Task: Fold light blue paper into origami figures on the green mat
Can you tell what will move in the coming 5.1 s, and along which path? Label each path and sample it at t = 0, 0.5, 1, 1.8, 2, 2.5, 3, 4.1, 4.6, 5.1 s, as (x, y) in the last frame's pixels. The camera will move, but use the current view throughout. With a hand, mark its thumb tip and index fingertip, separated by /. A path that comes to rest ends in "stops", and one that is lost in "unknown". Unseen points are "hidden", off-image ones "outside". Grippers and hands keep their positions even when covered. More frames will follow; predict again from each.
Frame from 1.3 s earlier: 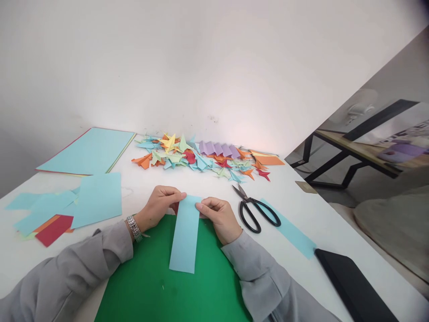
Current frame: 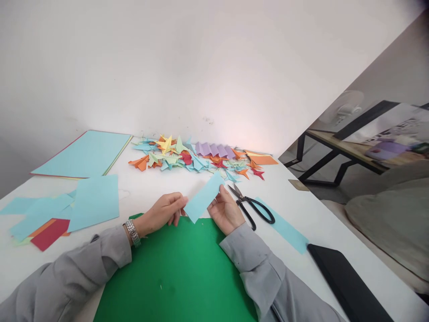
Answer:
light blue creased paper sheet: (204, 198) (204, 195) (186, 214) (187, 214) (184, 212) (190, 214) (193, 219) (192, 220) (189, 220) (188, 221)
left hand: (187, 197)/(184, 212) (190, 202)/(179, 218) (198, 222)/(179, 215) (190, 203)/(180, 207) (180, 197)/(179, 199) (178, 200)/(186, 189) (182, 208)/(187, 207) (180, 207)/(181, 200) stops
right hand: (219, 184)/(220, 186) (211, 187)/(212, 188) (191, 202)/(199, 215) (196, 199)/(197, 215) (193, 201)/(194, 204) (198, 199)/(197, 199) (198, 204)/(199, 195) (195, 198)/(195, 192) (197, 199)/(190, 195) (195, 204)/(185, 203)

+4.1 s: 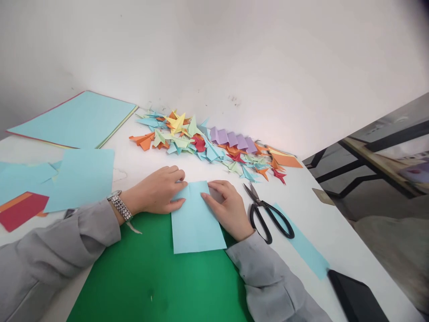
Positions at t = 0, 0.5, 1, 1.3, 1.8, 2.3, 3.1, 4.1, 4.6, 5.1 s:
right hand: (203, 193)/(204, 185) (206, 194)/(197, 188) (203, 200)/(190, 197) (202, 201)/(191, 198) stops

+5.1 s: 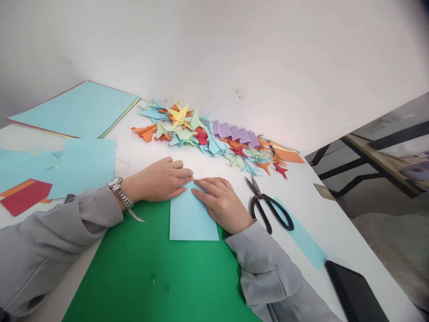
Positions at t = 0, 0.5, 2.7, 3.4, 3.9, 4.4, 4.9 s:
left hand: (185, 191)/(189, 182) (186, 192)/(189, 186) (195, 205)/(201, 185) (201, 204)/(191, 182) (196, 204)/(191, 187) (189, 196)/(190, 187) (188, 193)/(188, 189)
right hand: (202, 194)/(191, 191) (202, 195)/(191, 191) (209, 195)/(199, 187) (204, 198)/(196, 192) (203, 197)/(196, 190) (195, 194)/(196, 188) (193, 187)/(192, 179)

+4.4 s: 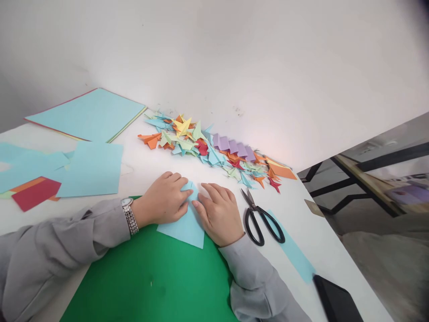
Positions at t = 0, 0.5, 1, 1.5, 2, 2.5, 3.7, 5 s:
left hand: (188, 203)/(190, 194) (188, 200)/(188, 196) (188, 199)/(187, 195) (186, 201)/(191, 194) (181, 180)/(176, 178) (188, 201)/(194, 192) (188, 206)/(185, 203) (187, 206)/(186, 200)
right hand: (195, 201)/(195, 196) (194, 194)/(192, 187) (193, 194)/(192, 186) (216, 192)/(207, 194) (197, 197)/(189, 189) (197, 198)/(189, 189) (197, 197)/(190, 183) (196, 195)/(192, 182)

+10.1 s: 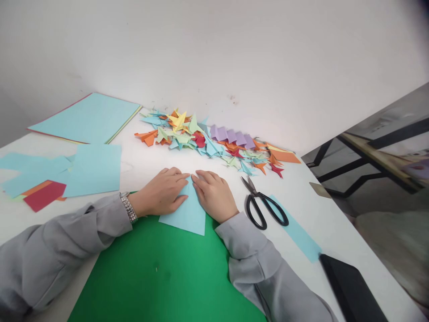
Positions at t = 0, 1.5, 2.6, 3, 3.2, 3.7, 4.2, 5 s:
left hand: (186, 197)/(189, 188) (187, 196)/(189, 184) (187, 196)/(190, 185) (187, 196)/(188, 185) (187, 196)/(188, 187) (176, 201)/(180, 191) (173, 183)/(169, 188) (205, 185)/(199, 191)

